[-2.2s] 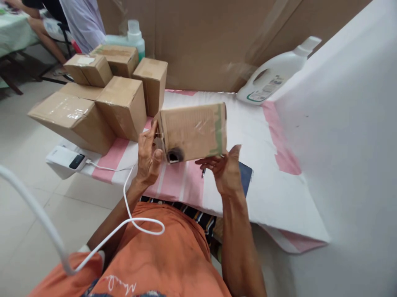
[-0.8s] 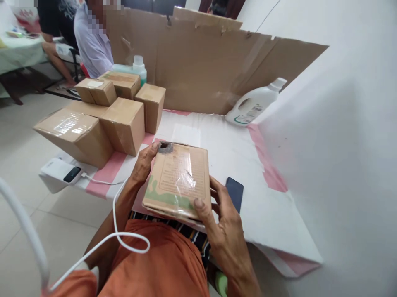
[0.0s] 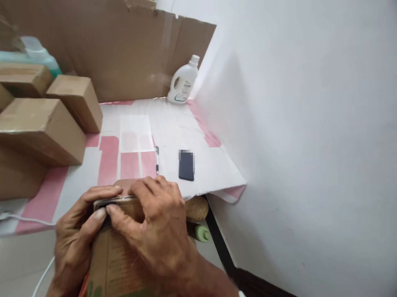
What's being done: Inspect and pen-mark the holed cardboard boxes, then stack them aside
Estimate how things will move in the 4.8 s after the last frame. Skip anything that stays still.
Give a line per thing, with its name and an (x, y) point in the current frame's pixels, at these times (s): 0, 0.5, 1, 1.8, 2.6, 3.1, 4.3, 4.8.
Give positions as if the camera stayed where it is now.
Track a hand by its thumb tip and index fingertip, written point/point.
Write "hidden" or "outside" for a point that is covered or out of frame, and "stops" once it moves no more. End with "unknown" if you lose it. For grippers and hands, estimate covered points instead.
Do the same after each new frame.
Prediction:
cardboard box with green print: (127, 247) (139, 252) (140, 247) (144, 246) (132, 240) (132, 234) (163, 195) hidden
black and clear pen: (158, 160) (158, 160) (167, 158) (179, 224) (192, 135) (163, 167) stops
black smartphone: (186, 165) (186, 165) (186, 165) (186, 165) (186, 165) (186, 165) (123, 254) (114, 251)
left hand: (106, 205)/(115, 194) (109, 207)/(123, 185) (123, 227)/(126, 179) (132, 219)/(130, 179) (110, 211)/(111, 179) (108, 205)/(107, 174) (116, 204)/(117, 178) unknown
right hand: (103, 207)/(121, 200) (160, 164)/(167, 168) (160, 155)/(167, 164) (140, 212)/(137, 209) (173, 138)/(170, 143) (168, 164)/(174, 164) (147, 233)/(108, 238) (142, 215)/(99, 248)

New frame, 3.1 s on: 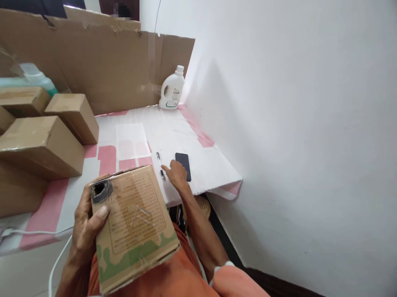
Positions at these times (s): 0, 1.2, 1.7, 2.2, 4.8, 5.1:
cardboard box with green print: (133, 227) (161, 185) hidden hidden (131, 147) (130, 142)
black smartphone: (184, 167) (126, 228) (119, 232) (144, 215) (172, 173) (172, 173)
left hand: (109, 201)/(107, 177) (117, 197)/(116, 179) unknown
right hand: (164, 166)/(170, 165) (143, 212)/(111, 225) (139, 203)/(105, 233) (166, 193)/(126, 216) (165, 129)/(150, 131) (156, 119)/(148, 125)

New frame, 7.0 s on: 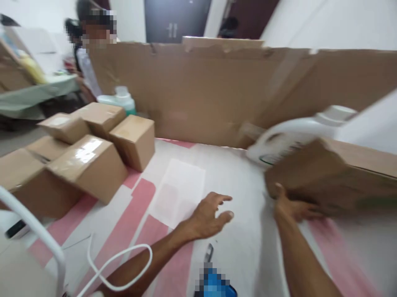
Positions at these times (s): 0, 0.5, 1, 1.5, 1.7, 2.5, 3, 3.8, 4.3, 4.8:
cardboard box with green print: (332, 180) (321, 176) (311, 173) stops
plain cardboard box with hole: (135, 141) (135, 141) (130, 141) (159, 195) (152, 219) (111, 266) outside outside hidden hidden
left hand: (229, 213)/(229, 198) (154, 180)/(146, 166) (141, 166)/(126, 158) (147, 226)/(136, 191) (118, 242)/(129, 202) (74, 272)/(87, 209) (91, 287)/(109, 225) outside/(77, 288) outside outside

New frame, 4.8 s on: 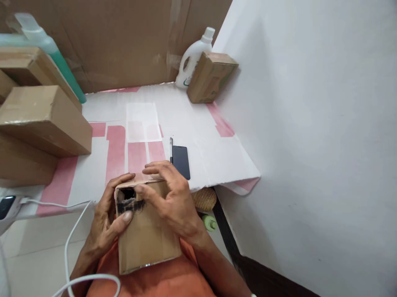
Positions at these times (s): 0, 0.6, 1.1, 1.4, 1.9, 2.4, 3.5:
plain cardboard box with hole: (148, 227) (147, 216) (146, 217) (147, 214) (148, 216) (150, 215) (145, 213)
black and clear pen: (171, 150) (171, 150) (167, 142) (186, 142) hidden (111, 216) (160, 137)
left hand: (133, 206)/(130, 176) (130, 197)/(128, 173) (128, 196)/(126, 172) (129, 197)/(127, 172) (138, 207)/(130, 172) (140, 209)/(132, 173) (130, 202)/(123, 172)
right hand: (141, 180)/(143, 172) (172, 166)/(170, 165) (175, 153)/(172, 152) (170, 149)/(172, 152) (143, 190)/(145, 186) (140, 195)/(141, 194) (159, 146)/(164, 147)

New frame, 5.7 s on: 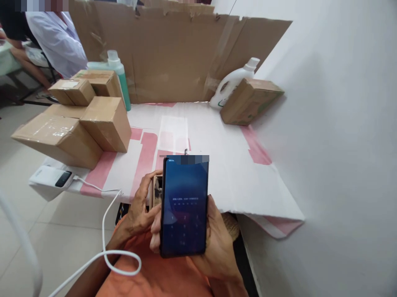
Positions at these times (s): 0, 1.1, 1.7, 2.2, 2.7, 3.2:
plain cardboard box with hole: (156, 191) (182, 208) (175, 201) (177, 194) (182, 179) (162, 154)
black smartphone: (185, 206) hidden (210, 174) stops
left hand: (169, 200)/(162, 175) (164, 194)/(160, 169) (155, 189)/(154, 167) (151, 169)/(156, 158) (156, 180)/(160, 171) (147, 178)/(147, 168)

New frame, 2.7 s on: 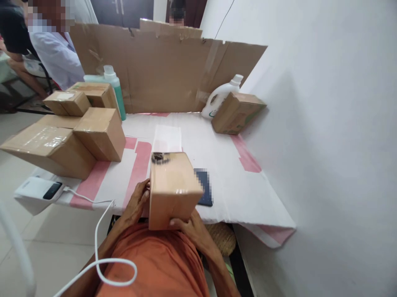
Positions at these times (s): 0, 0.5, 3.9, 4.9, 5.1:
plain cardboard box with hole: (174, 188) (154, 163) (236, 124) stops
taped plain cardboard box with hole: (100, 133) (100, 133) (128, 135) (140, 157) (139, 154)
left hand: (149, 190)/(153, 180) (140, 187)/(141, 177) (121, 156)/(113, 152) (125, 173)/(125, 164) (126, 175)/(125, 166)
right hand: (172, 217)/(173, 198) (162, 190)/(167, 168) (146, 141)/(143, 147) (159, 170)/(160, 161) (162, 171)/(162, 163)

